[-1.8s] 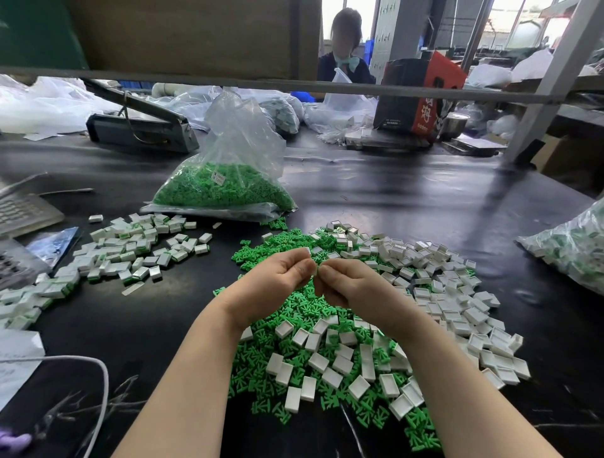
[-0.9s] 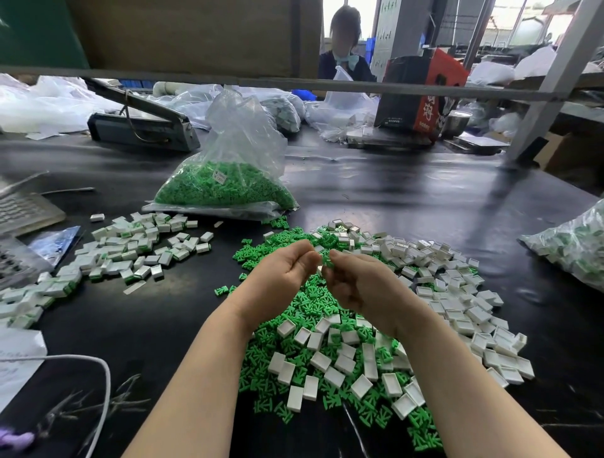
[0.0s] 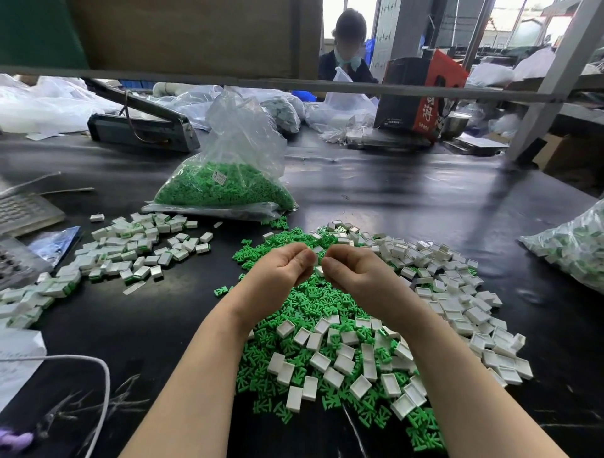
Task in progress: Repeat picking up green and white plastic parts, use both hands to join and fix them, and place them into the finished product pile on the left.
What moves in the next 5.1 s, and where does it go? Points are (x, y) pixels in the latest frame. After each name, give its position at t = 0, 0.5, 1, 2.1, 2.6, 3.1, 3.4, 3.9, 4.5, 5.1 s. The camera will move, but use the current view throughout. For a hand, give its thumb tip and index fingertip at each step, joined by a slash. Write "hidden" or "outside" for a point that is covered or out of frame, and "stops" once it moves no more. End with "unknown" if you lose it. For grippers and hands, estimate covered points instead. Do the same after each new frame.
white plastic housing with green insert: (315, 255) (320, 267) (321, 271) (319, 265) (321, 270) (320, 271) (317, 263) (328, 256) (330, 248) hidden
left hand: (316, 252)/(312, 272) (322, 263)/(316, 278) (325, 270)/(319, 284) (317, 259)/(317, 278) (323, 267)/(328, 276) (324, 273)/(323, 288) (318, 263)/(317, 279) (326, 259)/(330, 254) (327, 249)/(332, 248) (322, 257)/(323, 263)
right hand: (319, 263)/(327, 279) (320, 272)/(327, 291) (321, 279)/(329, 298) (323, 263)/(330, 284) (322, 275)/(326, 292) (318, 279)/(324, 296) (318, 270)/(322, 288) (339, 236)/(314, 282) (336, 231)/(315, 259) (320, 241)/(296, 247)

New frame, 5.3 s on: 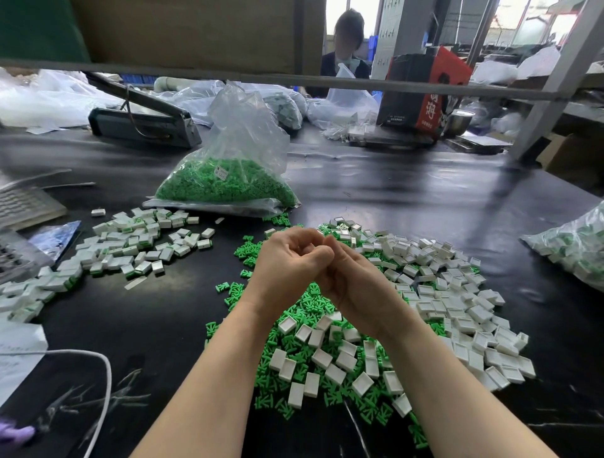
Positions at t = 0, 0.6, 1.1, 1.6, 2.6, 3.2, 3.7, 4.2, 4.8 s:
white plastic housing with green insert: hidden hidden (244, 236) (209, 250) (136, 280) stops
white plastic housing: hidden hidden hidden hidden (369, 248) (322, 254) (314, 246) (308, 234) (316, 237)
left hand: (327, 253)/(330, 256) (326, 253)/(331, 258) (244, 234)/(253, 237) (150, 266)/(164, 250) (302, 252)/(308, 249) (326, 260)/(325, 250) (325, 253)/(321, 238) (313, 237)/(318, 223) (321, 241)/(313, 239)
right hand: (325, 239)/(301, 243) (321, 239)/(296, 245) (341, 246)/(336, 261) (378, 266)/(385, 248) (362, 247)/(369, 253) (330, 255)/(325, 252) (311, 287)/(319, 278) (333, 248)/(334, 237) (336, 243)/(337, 234)

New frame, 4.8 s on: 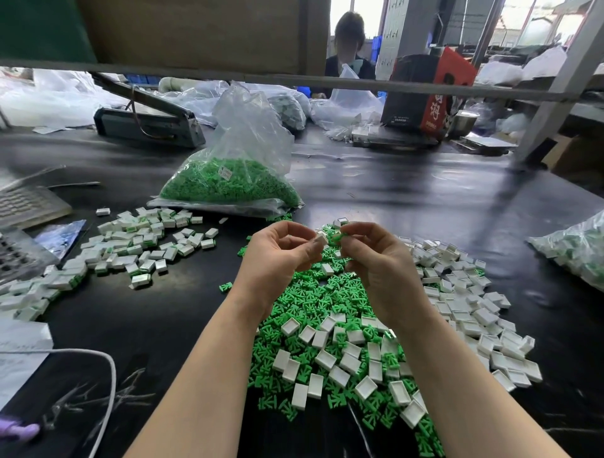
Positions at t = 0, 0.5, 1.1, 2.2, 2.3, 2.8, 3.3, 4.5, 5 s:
right hand: (341, 244)/(342, 234) (341, 240)/(344, 235) (337, 238)/(346, 236) (343, 235)/(342, 232) (342, 235)/(341, 233) (333, 241)/(337, 237) (331, 242)/(336, 238) (333, 243)/(337, 238) (334, 248)/(325, 237)

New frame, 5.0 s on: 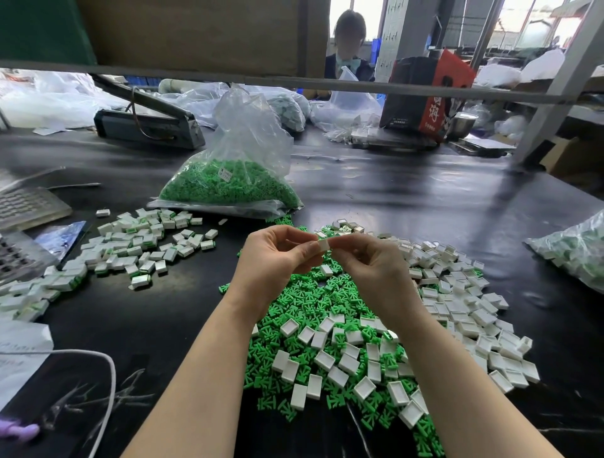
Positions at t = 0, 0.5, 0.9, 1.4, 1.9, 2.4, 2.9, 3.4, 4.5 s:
white plastic housing: (324, 245) (323, 241) (327, 244) (326, 243) (328, 253) (327, 260) (329, 266) stops
green plastic insert: (327, 242) (342, 242) (336, 242) (333, 244) (332, 253) (329, 258) hidden hidden hidden
left hand: (322, 245)/(318, 242) (327, 243)/(318, 243) (325, 246)/(318, 245) (325, 243)/(319, 244) (325, 251)/(322, 250) (325, 255)/(323, 271) (327, 262)/(327, 276) (329, 260)/(329, 275) (326, 263)/(325, 279)
right hand: (333, 249)/(324, 238) (347, 241)/(344, 233) (340, 240)/(342, 240) (336, 240)/(337, 242) (337, 248)/(340, 269) (333, 253)/(336, 277) (331, 262)/(337, 284) (330, 262)/(332, 281) (327, 264)/(333, 288)

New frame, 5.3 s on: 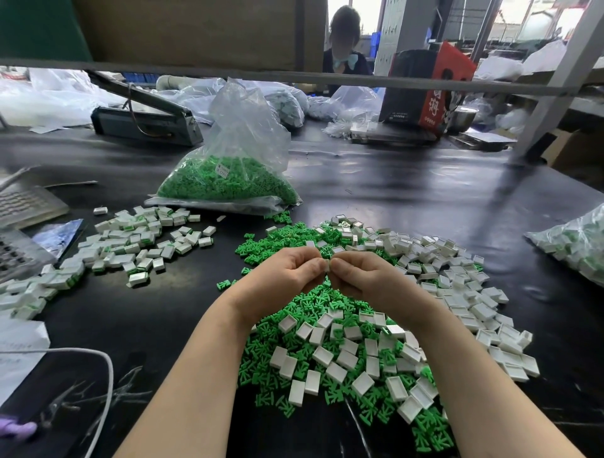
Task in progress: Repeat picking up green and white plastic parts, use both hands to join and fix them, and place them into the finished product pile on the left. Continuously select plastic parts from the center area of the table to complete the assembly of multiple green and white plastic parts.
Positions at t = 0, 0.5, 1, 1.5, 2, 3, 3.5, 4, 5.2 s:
white plastic housing: (327, 264) (327, 264) (323, 257) (331, 246) hidden hidden hidden (295, 244) hidden
green plastic insert: hidden hidden hidden (333, 246) hidden hidden hidden (298, 244) hidden
left hand: (327, 263)/(322, 282) (326, 266)/(324, 280) (322, 257)/(327, 254) (329, 246)/(337, 240) (321, 250)/(328, 256) (325, 250)/(327, 259) (323, 251)/(323, 259) (294, 241)/(302, 240) (232, 229)/(245, 224)
right hand: (326, 264)/(331, 284) (325, 266)/(332, 286) (332, 237)/(328, 280) (336, 228)/(312, 253) (329, 233)/(302, 260) (320, 237)/(303, 257) (319, 239)/(303, 274) (333, 237)/(318, 272) (404, 270)/(413, 266)

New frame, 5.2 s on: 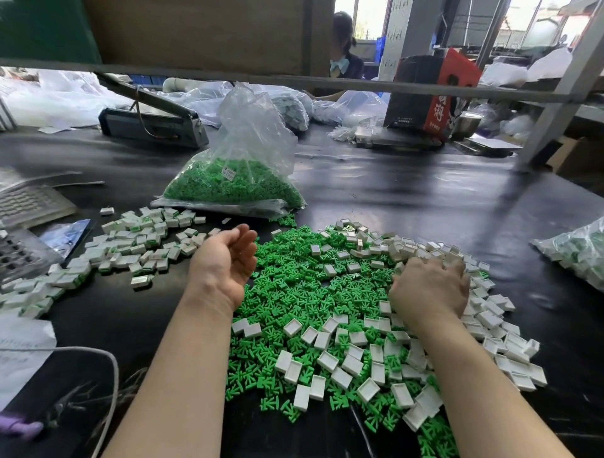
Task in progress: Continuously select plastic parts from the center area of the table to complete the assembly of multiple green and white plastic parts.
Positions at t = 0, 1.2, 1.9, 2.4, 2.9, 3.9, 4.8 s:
white plastic housing: hidden (317, 246) (308, 240) (319, 238) (327, 242) (328, 246) (333, 263)
green plastic insert: hidden hidden (338, 255) (335, 242) (337, 239) (334, 246) (335, 260)
left hand: (238, 232)/(252, 227) (326, 249)/(324, 240) (312, 245)/(312, 228) (321, 240)/(315, 233) (331, 244)/(322, 241) (329, 250)/(321, 246) (328, 263)/(330, 263)
right hand: (409, 276)/(418, 272) (332, 260)/(332, 247) (335, 261)/(340, 257) (341, 246)/(336, 236) (343, 241)/(344, 237) (338, 248)/(341, 243) (335, 260)/(341, 284)

